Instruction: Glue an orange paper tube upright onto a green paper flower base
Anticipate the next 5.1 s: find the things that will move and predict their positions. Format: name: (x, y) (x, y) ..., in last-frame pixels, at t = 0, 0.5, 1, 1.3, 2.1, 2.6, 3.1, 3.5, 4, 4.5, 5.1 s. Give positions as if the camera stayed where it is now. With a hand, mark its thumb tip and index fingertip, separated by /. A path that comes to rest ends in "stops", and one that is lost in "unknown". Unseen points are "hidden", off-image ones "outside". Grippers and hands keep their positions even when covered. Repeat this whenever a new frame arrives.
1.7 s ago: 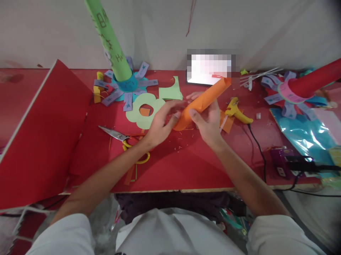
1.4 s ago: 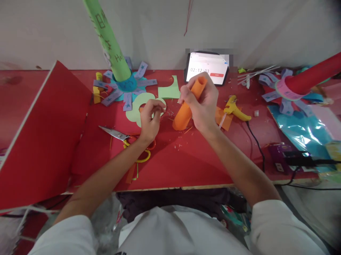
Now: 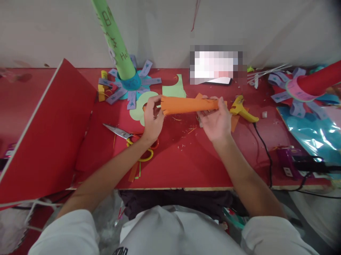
orange paper tube: (192, 105) (187, 106) (195, 108) (197, 111) (187, 120) (203, 108) (195, 110) (198, 107) (198, 108) (199, 117) (209, 116)
left hand: (168, 109)/(166, 101) (157, 101)/(162, 93) (156, 98)/(168, 95) (169, 105)/(170, 97) (170, 106)/(174, 99) (153, 98)/(154, 97) (164, 103)/(166, 98) (160, 100)/(169, 94) (167, 104)/(168, 99) (164, 99)/(166, 103) (163, 96)/(174, 106)
right hand: (224, 95)/(214, 100) (219, 100)/(209, 103) (215, 104)/(210, 103) (212, 108)/(207, 105) (182, 128)/(183, 118) (209, 106)/(208, 103) (211, 104)/(204, 101) (206, 108)/(204, 102) (200, 112)/(201, 100) (188, 123)/(194, 109) (196, 119)/(203, 109)

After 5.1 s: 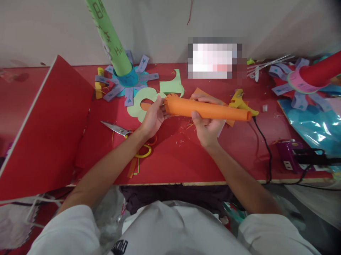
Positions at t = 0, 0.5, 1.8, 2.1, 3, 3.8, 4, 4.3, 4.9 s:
orange paper tube: (206, 110) (193, 121) (198, 110) (231, 93) (206, 112) (212, 101) (209, 102) (205, 108) (191, 129)
left hand: (159, 91)/(171, 101) (166, 95)/(175, 104) (163, 94)/(172, 101) (178, 109)/(177, 112) (173, 103)/(172, 105) (164, 93)/(173, 103) (167, 96)/(174, 103) (172, 100)/(174, 105) (173, 101)/(171, 112)
right hand: (193, 113)/(199, 102) (180, 125)/(186, 111) (189, 114)/(191, 103) (224, 96)/(219, 92) (184, 119)/(191, 99) (197, 104)/(198, 97) (200, 103)/(196, 97) (187, 112)/(190, 100) (173, 129)/(176, 118)

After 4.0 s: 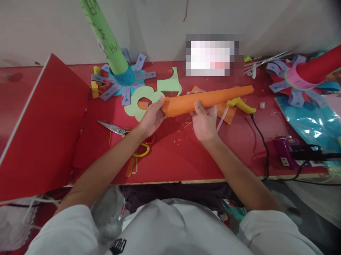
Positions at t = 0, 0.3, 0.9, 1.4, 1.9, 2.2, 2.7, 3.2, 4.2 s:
orange paper tube: (206, 100) (202, 106) (188, 127) (180, 129) (172, 134) (170, 132) (189, 116) (216, 94) (219, 95)
left hand: (164, 94)/(171, 102) (169, 99)/(171, 103) (169, 99)/(168, 110) (169, 98)/(176, 106) (170, 98)/(178, 108) (173, 100)/(183, 110) (168, 99)/(183, 106) (182, 117)/(179, 118) (183, 116)/(177, 121)
right hand: (196, 101)/(193, 95) (184, 110)/(187, 98) (170, 127)/(173, 116) (174, 122)/(169, 117) (173, 124)/(165, 120) (172, 125)/(165, 120) (178, 115)/(182, 108) (219, 91)/(205, 94) (192, 105)/(194, 99)

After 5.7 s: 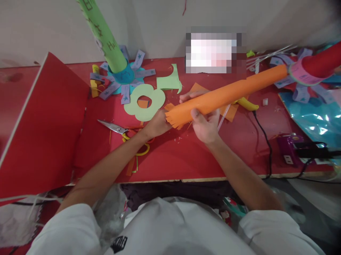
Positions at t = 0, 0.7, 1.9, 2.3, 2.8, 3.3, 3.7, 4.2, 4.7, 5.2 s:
orange paper tube: (224, 96) (221, 98) (218, 97) (213, 106) (211, 110) (212, 111) (213, 109) (213, 110) (222, 107) (225, 100)
left hand: (179, 121)/(179, 123) (178, 122)/(177, 125) (175, 122)/(168, 124) (174, 120)/(172, 123) (181, 123)/(178, 120) unknown
right hand: (193, 112)/(192, 98) (189, 115)/(191, 101) (190, 114)/(190, 99) (183, 120)/(187, 103) (178, 121)/(185, 108) (177, 121)/(183, 108) (177, 122)/(182, 109) (176, 122)/(180, 110) (178, 121)/(183, 110) (182, 117)/(189, 106)

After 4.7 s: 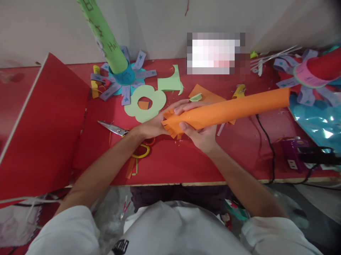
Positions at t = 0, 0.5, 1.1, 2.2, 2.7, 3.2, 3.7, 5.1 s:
orange paper tube: (225, 111) (229, 103) (209, 108) (218, 92) (205, 97) (198, 103) (195, 101) (189, 103)
left hand: (180, 139)/(190, 104) (180, 141)/(191, 101) (181, 140)/(191, 108) (173, 108)/(184, 99) (181, 115)/(177, 106) (178, 113)/(171, 111) (173, 108)/(165, 100) (152, 90)/(155, 95)
right hand: (179, 124)/(184, 114) (183, 120)/(191, 110) (176, 125)/(180, 115) (204, 100)/(200, 97) (207, 95)/(200, 96) (213, 93)/(203, 91) (207, 94)/(204, 96) (192, 107)/(194, 97)

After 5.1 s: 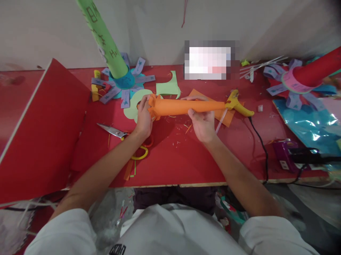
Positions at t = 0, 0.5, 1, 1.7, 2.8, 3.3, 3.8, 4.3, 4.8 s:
orange paper tube: (185, 107) (182, 108) (190, 101) (186, 105) (184, 106) (185, 109) (183, 111) (179, 118) (175, 121)
left hand: (151, 95)/(153, 99) (149, 91)/(163, 95) (146, 93)/(144, 100) (161, 101)/(155, 99) (156, 97)/(160, 95) (149, 93)/(163, 93) (150, 92)/(164, 94) (148, 93)/(159, 88) (152, 93)/(165, 93)
right hand: (188, 111)/(190, 101) (186, 114)/(187, 103) (198, 103)/(197, 96) (189, 107)/(192, 98) (186, 109)/(188, 102) (182, 112)/(184, 104) (181, 114)/(182, 105) (176, 125)/(175, 114) (173, 130)/(170, 117)

